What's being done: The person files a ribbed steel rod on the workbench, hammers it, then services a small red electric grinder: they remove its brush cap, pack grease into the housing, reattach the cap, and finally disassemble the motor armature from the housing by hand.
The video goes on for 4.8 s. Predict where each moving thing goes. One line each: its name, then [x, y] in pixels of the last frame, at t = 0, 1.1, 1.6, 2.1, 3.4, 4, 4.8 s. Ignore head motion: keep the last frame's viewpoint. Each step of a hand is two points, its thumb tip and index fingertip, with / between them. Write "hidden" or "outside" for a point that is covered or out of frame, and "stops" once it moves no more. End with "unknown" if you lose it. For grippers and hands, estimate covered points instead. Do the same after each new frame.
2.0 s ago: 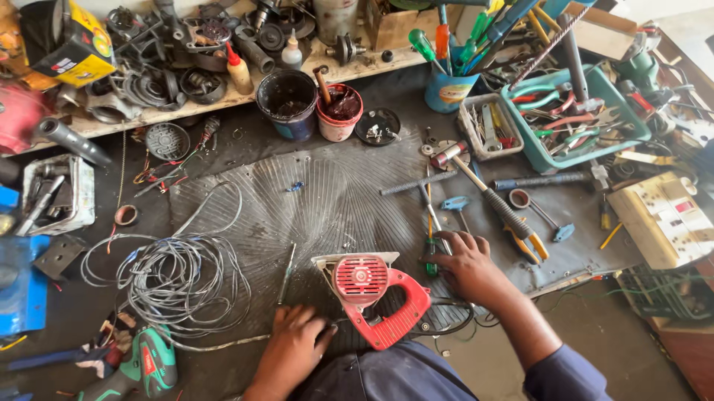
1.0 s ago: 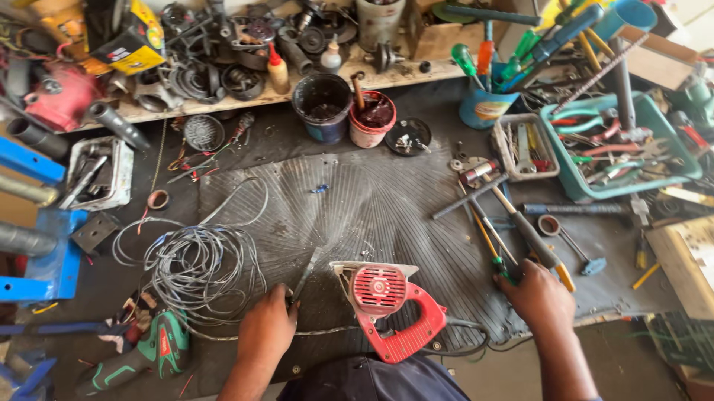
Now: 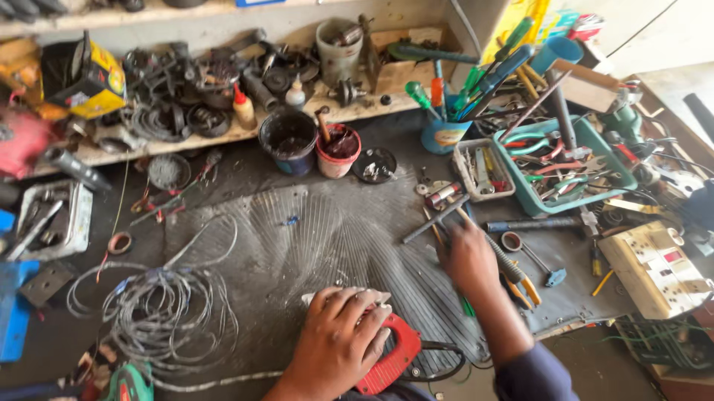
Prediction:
red electric grinder housing: [388, 348] [385, 349] [386, 348] [384, 349] [369, 360] [366, 361] [366, 351]
long orange-handled screwdriver: [437, 92] [466, 66] [638, 70] [527, 269] [384, 318] [380, 317] [391, 352]
metal gear housing with base plate: [351, 296] [368, 301] [368, 299] hidden hidden hidden hidden
left hand: [385, 333]/[386, 307] [380, 342]/[384, 316] [379, 341]/[387, 308] [386, 347]/[390, 324] [363, 353]/[358, 325] [362, 355]/[360, 330] [351, 341]/[373, 313]
right hand: [436, 242]/[449, 226] [462, 57]/[478, 31] [650, 38]/[650, 22] [592, 265]/[519, 294] [393, 335]/[371, 348] [390, 341]/[364, 338] [383, 359]/[371, 367]

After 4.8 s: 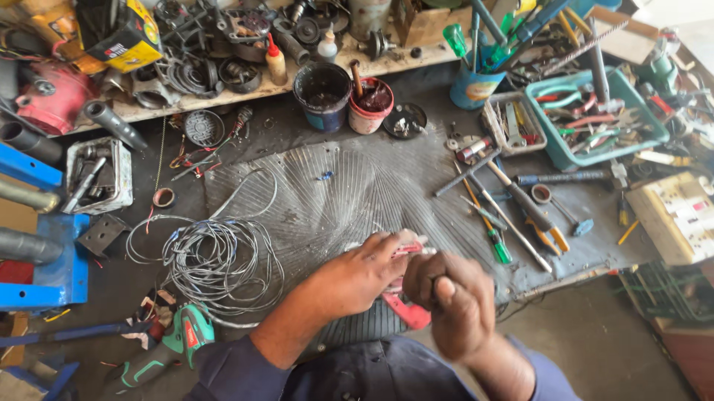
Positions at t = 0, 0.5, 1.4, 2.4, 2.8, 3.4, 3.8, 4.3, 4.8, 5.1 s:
red electric grinder housing: [404, 292] [421, 292] [425, 284] [424, 256] [428, 282] [413, 286] [412, 293] [412, 301] [409, 298] [410, 292]
long orange-handled screwdriver: [437, 285] [444, 275] [449, 297] [427, 285] [437, 291] [395, 278] [411, 266] [409, 268] [394, 263] [409, 273]
left hand: [394, 280]/[415, 254] [403, 289]/[428, 242] [404, 300]/[433, 259] [397, 288]/[417, 249] [406, 291]/[404, 231] [460, 294]/[406, 266] [443, 305]/[450, 247] [461, 288]/[406, 251] [448, 291]/[407, 245] [430, 311]/[423, 246]
right hand: [447, 279]/[428, 292] [455, 273]/[441, 257] [466, 287]/[448, 313] [439, 275]/[429, 306] [462, 280]/[408, 287] [399, 299]/[410, 275] [401, 283]/[403, 269] [393, 287]/[399, 278] [397, 287]/[397, 267] [399, 288]/[395, 281]

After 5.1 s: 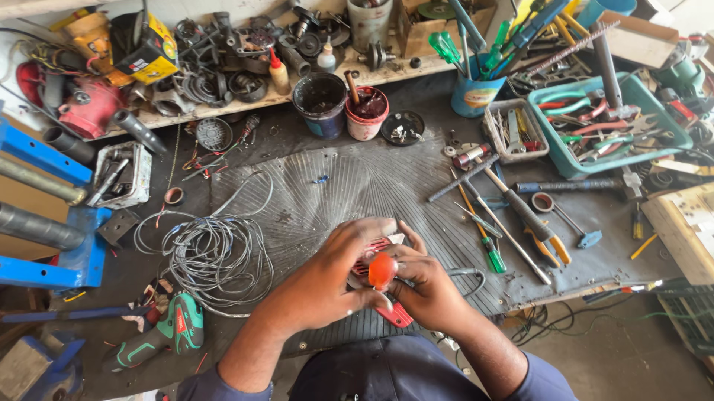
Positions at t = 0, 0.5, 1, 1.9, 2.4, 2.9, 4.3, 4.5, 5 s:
red electric grinder housing: [388, 292] [391, 271] [386, 268] [386, 280] [386, 278] [392, 278] [394, 285] [397, 279] [385, 274]
long orange-handled screwdriver: [382, 271] [366, 274] [368, 279] [383, 270] [387, 264] [385, 270] [386, 273] [372, 259] [287, 269]
left hand: [391, 305]/[389, 242] [394, 292]/[382, 266] [373, 290]/[378, 281] [380, 284]/[379, 275] [387, 289]/[386, 273] [392, 295]/[381, 266] [384, 291]/[378, 270] [381, 294]/[379, 261] [327, 281]/[332, 273]
right hand: [378, 288]/[373, 280] [375, 294]/[376, 276] [375, 295]/[375, 280] [379, 291]/[371, 274] [381, 292]/[377, 275] [373, 301]/[376, 271] [382, 292]/[381, 276] [398, 295]/[406, 288] [377, 304]/[386, 298]

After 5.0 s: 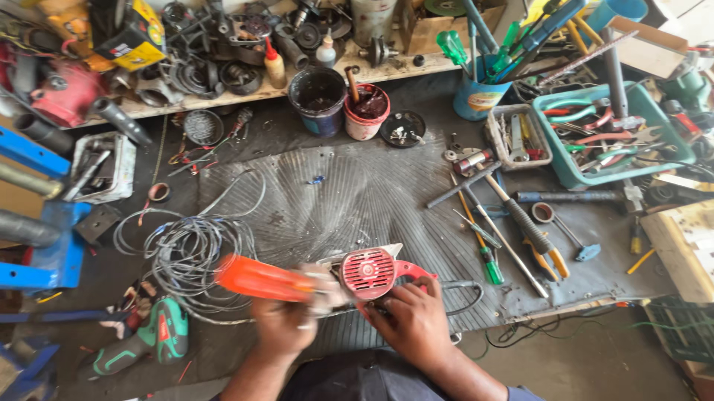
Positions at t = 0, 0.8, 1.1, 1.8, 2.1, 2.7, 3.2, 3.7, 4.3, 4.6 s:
red electric grinder housing: [379, 281] [390, 296] [395, 295] [376, 325] [370, 312] [378, 284] [371, 284] [372, 273] [369, 272] [364, 294]
long orange-handled screwdriver: [279, 284] [302, 255] stops
red-faced mallet: [498, 189] [498, 189] [498, 189] [507, 198] [504, 206] [565, 222] [523, 253] [446, 268] [451, 273] [419, 282]
metal gear housing with base plate: [357, 255] [357, 255] [378, 249] [394, 288] [399, 291] [406, 266] [401, 260] [408, 271] [402, 274] [402, 291]
left hand: [322, 296]/[327, 287] [297, 270]/[292, 252] [400, 304]/[367, 252] [392, 310]/[373, 262] [387, 315]/[391, 250] [406, 293]/[391, 228] [346, 295]/[350, 289] [348, 282]/[350, 277] [328, 252]/[344, 267] [327, 258]/[347, 269]
right hand: [371, 315]/[381, 308] [403, 123]/[409, 114] [498, 180]/[518, 174] [518, 236]/[535, 228] [512, 242]/[524, 240] [564, 282]/[584, 284] [516, 303]/[528, 298] [460, 326]/[471, 316] [461, 333]/[473, 319] [442, 334]/[456, 317]

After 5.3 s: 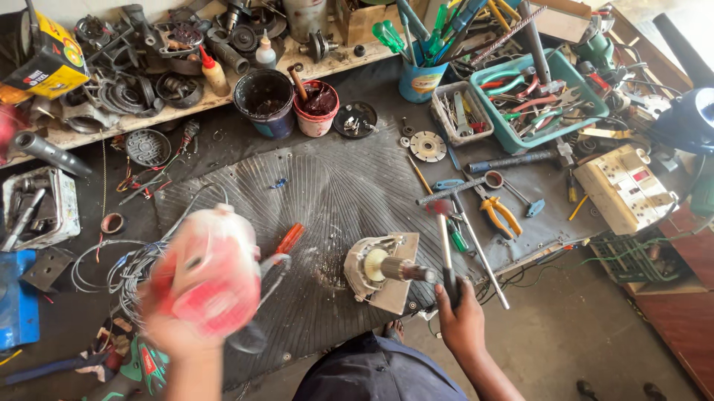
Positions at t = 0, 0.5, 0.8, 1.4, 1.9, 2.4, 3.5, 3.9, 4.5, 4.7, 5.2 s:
red electric grinder housing: [209, 273] [224, 252] [205, 248] [190, 250] stops
red-faced mallet: [444, 239] [406, 212] stops
motor armature with white fan: [399, 268] [423, 275] [404, 267] [377, 263] [358, 260] [339, 245] [373, 267] [363, 286] [307, 256] [303, 269] [320, 277]
metal gear housing with base plate: [377, 271] [391, 273] [381, 273] [368, 272] [370, 271] [361, 268] [382, 275] [375, 280] [374, 275] [378, 263] [385, 242]
left hand: [165, 267]/[210, 230] [216, 271]/[195, 261] [181, 269]/[154, 258] [340, 300]/[335, 276] [370, 266]/[357, 244] [332, 241]/[327, 216] [389, 277]/[376, 248] [378, 290]/[369, 266] [284, 248]/[286, 237] [273, 258]/[284, 249] [290, 274]/[294, 264]
right hand: [440, 288]/[454, 276] [422, 287]/[432, 263] [401, 282]/[410, 254] [371, 279]/[374, 249] [366, 278]/[364, 248] [349, 267]/[348, 235] [382, 242]/[373, 220] [380, 249]/[373, 236] [389, 239]/[386, 229] [395, 225]/[393, 213] [363, 293]/[361, 261]

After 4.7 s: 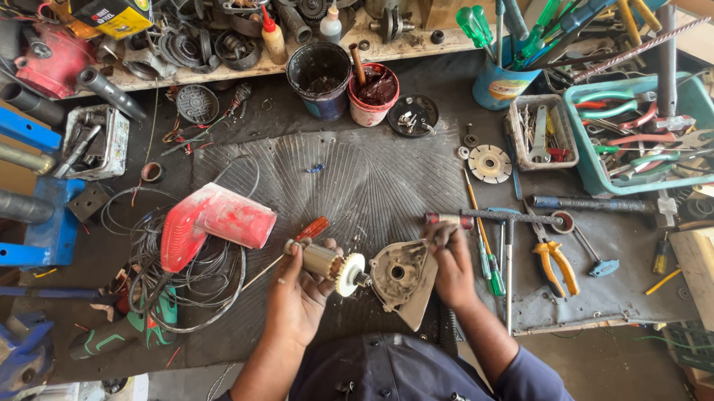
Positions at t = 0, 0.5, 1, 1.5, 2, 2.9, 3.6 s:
motor armature with white fan: [324, 263] [337, 278] [339, 283] [338, 282] [339, 282] [341, 282] [364, 300]
metal gear housing with base plate: [404, 280] [416, 264] stops
left hand: [294, 248]/[308, 240] [307, 268]/[314, 258] [310, 274]/[317, 263] [309, 273]/[317, 263] [310, 273]/[318, 264] [314, 276]/[316, 262] [369, 312]/[339, 254]
right hand: [433, 243]/[434, 230] [377, 313]/[383, 279] [379, 310]/[384, 284] [378, 310]/[383, 284] [378, 310]/[382, 283] [382, 311]/[389, 282] [373, 318]/[375, 286]

